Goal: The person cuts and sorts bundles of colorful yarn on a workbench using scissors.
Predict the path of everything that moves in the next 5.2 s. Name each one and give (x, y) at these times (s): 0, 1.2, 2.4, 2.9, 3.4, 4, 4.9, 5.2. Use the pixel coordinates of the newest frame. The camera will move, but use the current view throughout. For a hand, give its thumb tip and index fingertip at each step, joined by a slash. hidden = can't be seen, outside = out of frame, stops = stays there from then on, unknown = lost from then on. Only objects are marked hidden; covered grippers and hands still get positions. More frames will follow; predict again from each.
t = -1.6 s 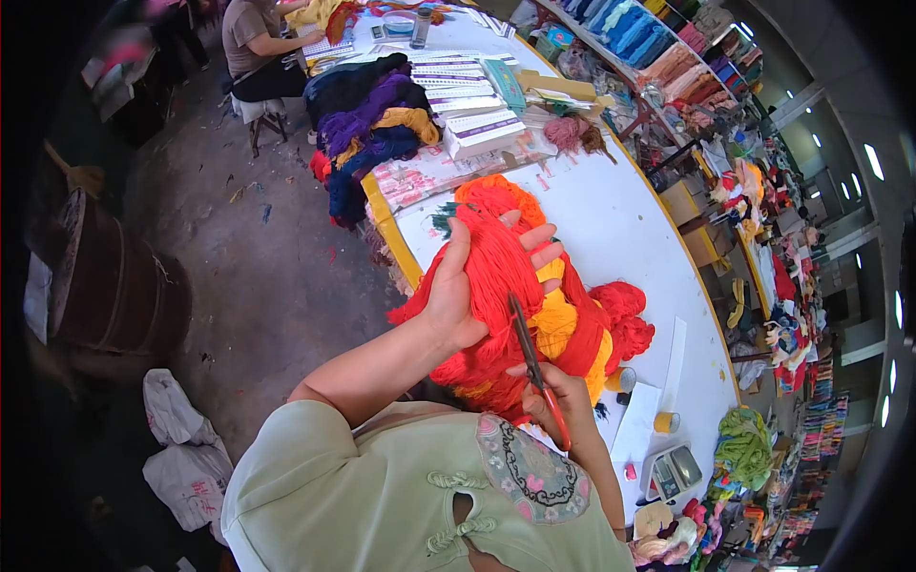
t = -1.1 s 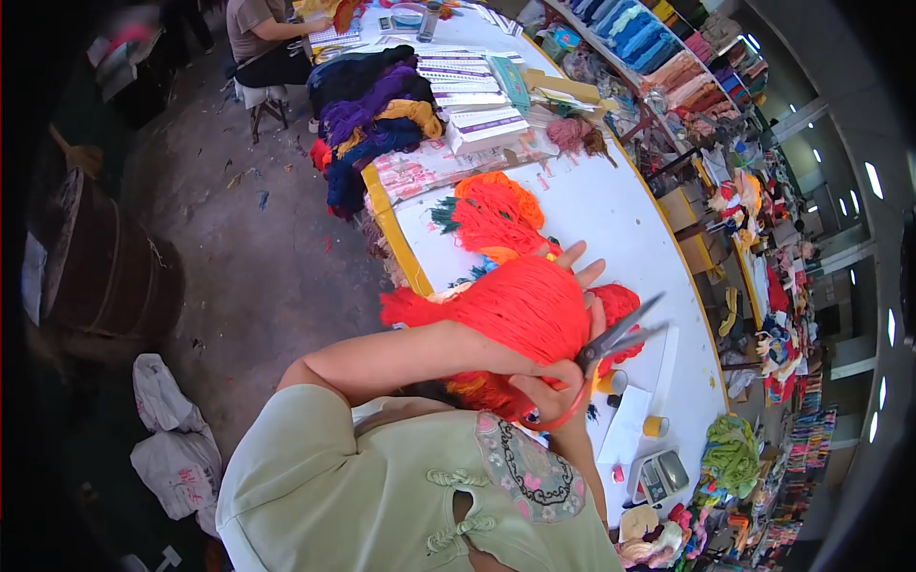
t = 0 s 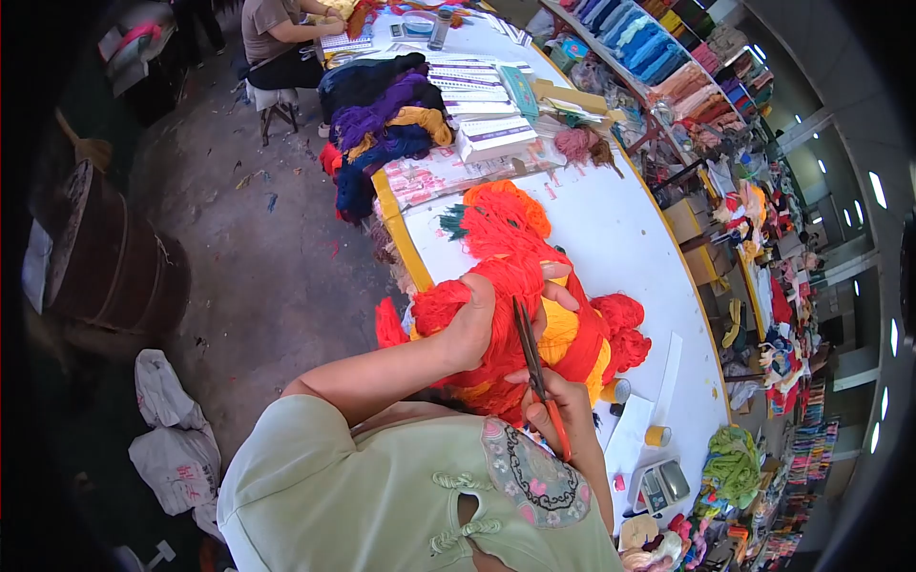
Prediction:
orange-handled scissors: (538, 382) (634, 384) (518, 392) (539, 382) (561, 388) (640, 411) (619, 483) (612, 483)
long red yarn skein: (494, 300) (367, 294) (266, 352) (289, 341) (491, 292) (586, 348) (580, 404) (580, 404)
loose red yarn bundle: (620, 329) (620, 329) (620, 329) (620, 329) (620, 329) (620, 329) (627, 340) (645, 343)
left hand: (463, 266)/(564, 267) (633, 341)/(652, 339) (569, 418)/(573, 402) unknown
right hand: (526, 409)/(515, 375) (624, 406)/(598, 370) (517, 428)/(488, 398) (524, 424)/(506, 383) (537, 416)/(534, 351) (636, 395)/(658, 388) (616, 476)/(616, 475) (613, 475)/(610, 475)

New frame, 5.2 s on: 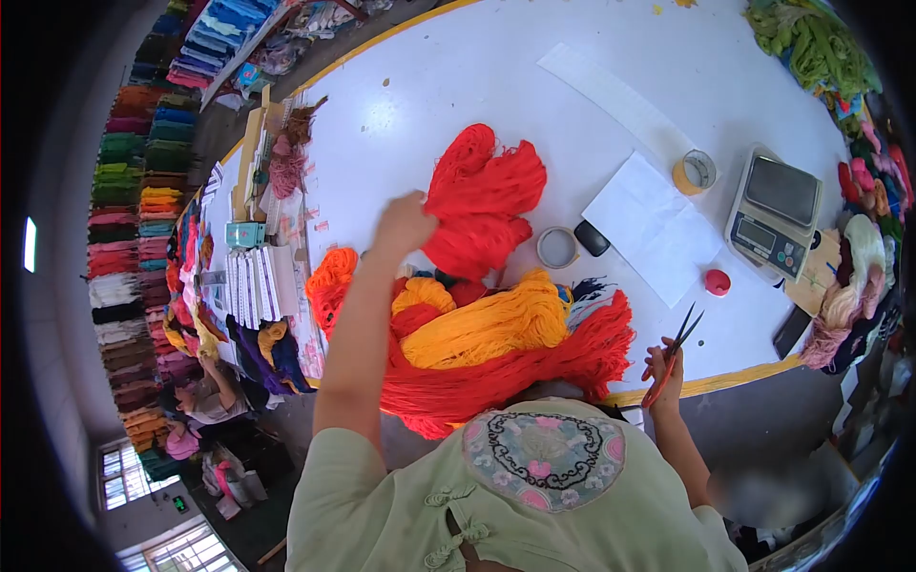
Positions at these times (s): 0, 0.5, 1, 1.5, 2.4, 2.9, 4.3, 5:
orange-handled scissors: (671, 353) (663, 343) (658, 342) (670, 353) (667, 358) (669, 361) (582, 432) (534, 447)
loose red yarn bundle: (481, 200) (341, 191) (403, 130) (518, 191) (536, 166) (533, 167) (270, 307) (368, 312)
left hand: (430, 217)/(421, 200) (168, 204)/(163, 159) (297, 80)/(293, 33) (469, 234)/(439, 195) (529, 243)/(520, 182) (515, 208)/(498, 173) (221, 348)/(217, 321) (363, 370)/(343, 336)
right hand: (656, 350)/(662, 340) (648, 340)/(654, 330) (643, 339)/(649, 329) (655, 349)/(661, 342) (653, 354)/(658, 350) (655, 358)/(662, 352) (561, 434)/(579, 416) (517, 451)/(528, 434)

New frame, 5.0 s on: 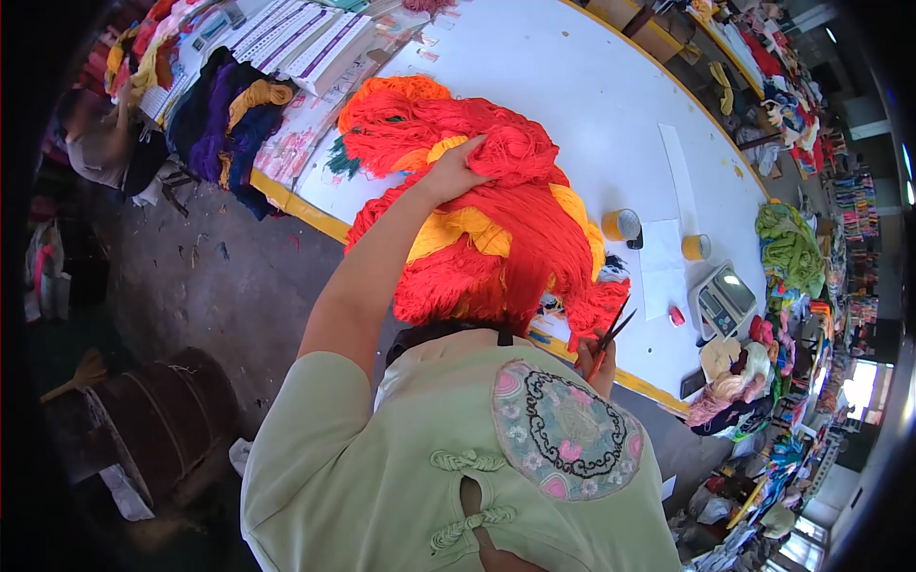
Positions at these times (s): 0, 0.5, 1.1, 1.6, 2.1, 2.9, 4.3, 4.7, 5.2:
orange-handled scissors: (604, 342) (593, 334) (586, 336) (594, 364) (617, 359) (596, 354) (398, 485) (408, 483) (472, 470)
long red yarn skein: (527, 226) (527, 226) (527, 226) (527, 226) (527, 226) (483, 219) (550, 219) stops
loose red yarn bundle: (494, 143) (502, 136) (495, 138) (477, 81) (576, 46) (583, 131) stops
long red yarn skein: (451, 283) (451, 283) (451, 283) (451, 283) (451, 283) (451, 283) (430, 299) (456, 317) (554, 484)
left hand: (495, 178)/(489, 136) (472, 154)/(471, 136) (458, 146)/(466, 137) (483, 9)/(485, 3) (675, 15)/(678, 9) (377, 240)/(367, 220) (413, 275)/(424, 264) (481, 270)/(504, 271) (632, 467)/(723, 427)
right hand: (581, 344)/(595, 331) (568, 341)/(583, 322) (560, 348)/(574, 331) (575, 368)/(588, 357) (605, 354)/(612, 349) (577, 356)/(587, 352) (388, 473)/(398, 477) (399, 474)/(407, 478) (463, 459)/(476, 460)

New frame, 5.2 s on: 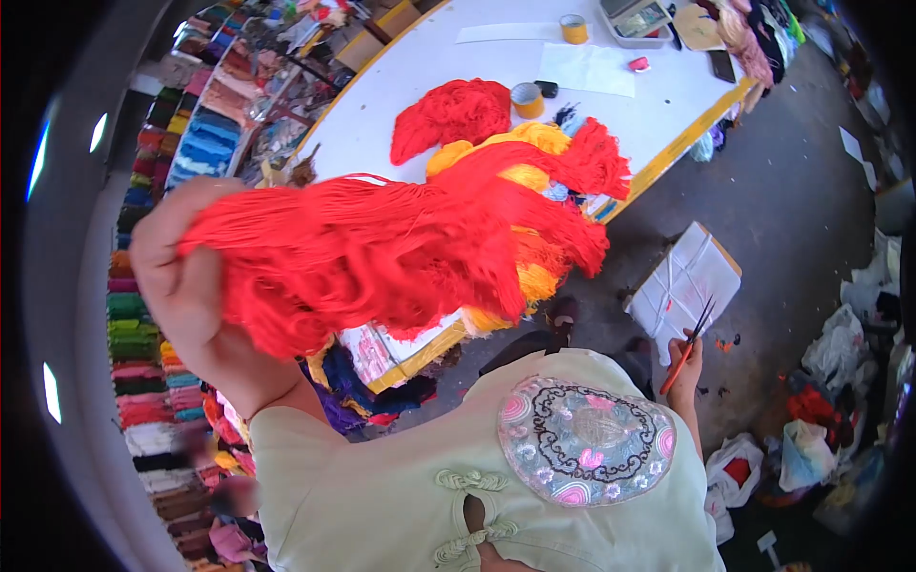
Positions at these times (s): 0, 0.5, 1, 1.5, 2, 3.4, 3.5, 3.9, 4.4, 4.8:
orange-handled scissors: (690, 342) (561, 380) (255, 452) (230, 354) (403, 486) (380, 494) (375, 491) (405, 490) (377, 496) (421, 416)
long red yarn skein: (351, 257) (362, 505) (331, 491) (337, 515) (355, 498) (365, 468) (366, 463) (346, 494) (360, 458) (366, 421)
left hand: (213, 245)/(235, 195) (197, 545)/(176, 508) (305, 527)/(298, 511) (289, 531)/(305, 493) (319, 534)/(316, 454) (359, 507)/(350, 454) (358, 504)/(351, 446) (312, 528)/(314, 461) (401, 504)/(321, 463) (367, 453)/(313, 429)
right hand: (671, 345)/(683, 332) (544, 413)/(550, 359) (308, 470)/(227, 423) (247, 380)/(226, 349) (414, 512)/(414, 484) (389, 513)/(372, 474) (388, 517)/(373, 469) (411, 515)/(413, 483) (394, 534)/(344, 440) (421, 455)/(373, 335)

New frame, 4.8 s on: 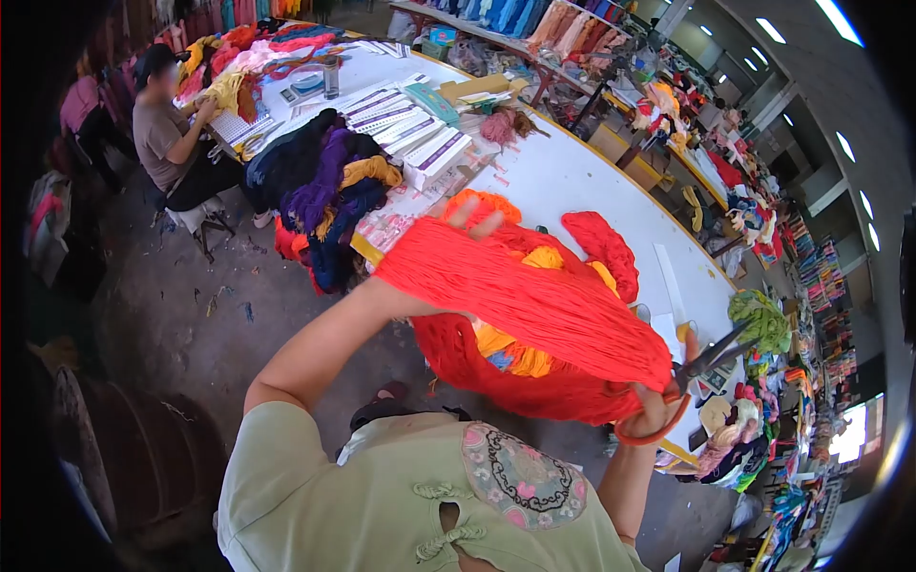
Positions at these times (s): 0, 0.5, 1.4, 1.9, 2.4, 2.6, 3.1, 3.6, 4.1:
orange-handled scissors: (678, 378) (579, 351) (575, 486) outside outside outside (600, 562) (599, 562) outside
long red yarn skein: (530, 307) (511, 253) (597, 471) (607, 570) (616, 571) (627, 562) (630, 541) (639, 529) (649, 564)
left hand: (481, 312)/(508, 250) (518, 201)/(528, 185) (622, 427)/(609, 444) (644, 538)/(628, 544) (651, 542)/(633, 555) (653, 548)/(632, 561) (655, 517)/(640, 535) (675, 493)/(665, 510) outside/(671, 551)
right hand: (636, 386)/(686, 334) (593, 356)/(559, 346) (574, 493)/(552, 488) outside outside outside (604, 569)/(575, 563) (616, 567)/(580, 559) outside/(661, 563)

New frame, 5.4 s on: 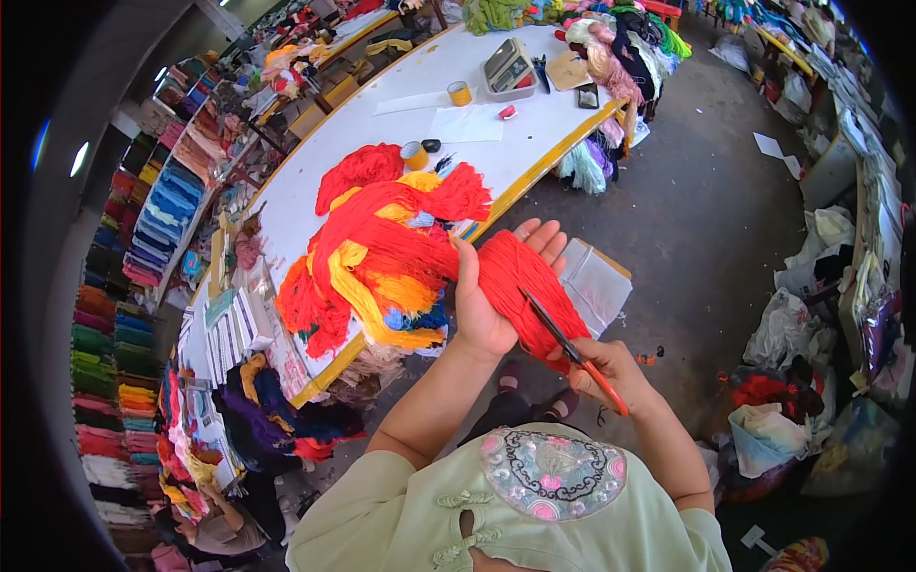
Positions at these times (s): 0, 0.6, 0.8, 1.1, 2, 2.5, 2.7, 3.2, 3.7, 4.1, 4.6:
orange-handled scissors: (571, 353) (631, 328) (726, 340) (641, 351) (580, 315) (453, 314) (383, 282) (378, 246) (523, 288) (660, 396) (719, 320)
long red yarn skein: (527, 293) (546, 300) (576, 306) (515, 290) (506, 314) (430, 345) (367, 322) (367, 244) (401, 261) stops
left hand: (455, 238)/(534, 220) (578, 357)/(586, 261) (531, 316)/(517, 230) (394, 253)/(490, 207) (400, 277)/(475, 246) (324, 350)/(323, 305) (272, 292)/(277, 271) (325, 213)/(334, 225) (290, 190)/(305, 183) (710, 331)/(711, 320) (736, 299)/(729, 289)
right hand: (569, 380)/(557, 359) (580, 373)/(617, 277) (675, 373)/(694, 293) (622, 348)/(631, 312) (538, 368)/(547, 302) (434, 353)/(425, 301) (374, 309)/(364, 278) (367, 249)/(380, 216) (502, 286)/(518, 287) (639, 398)/(655, 395) (716, 329)/(736, 307)

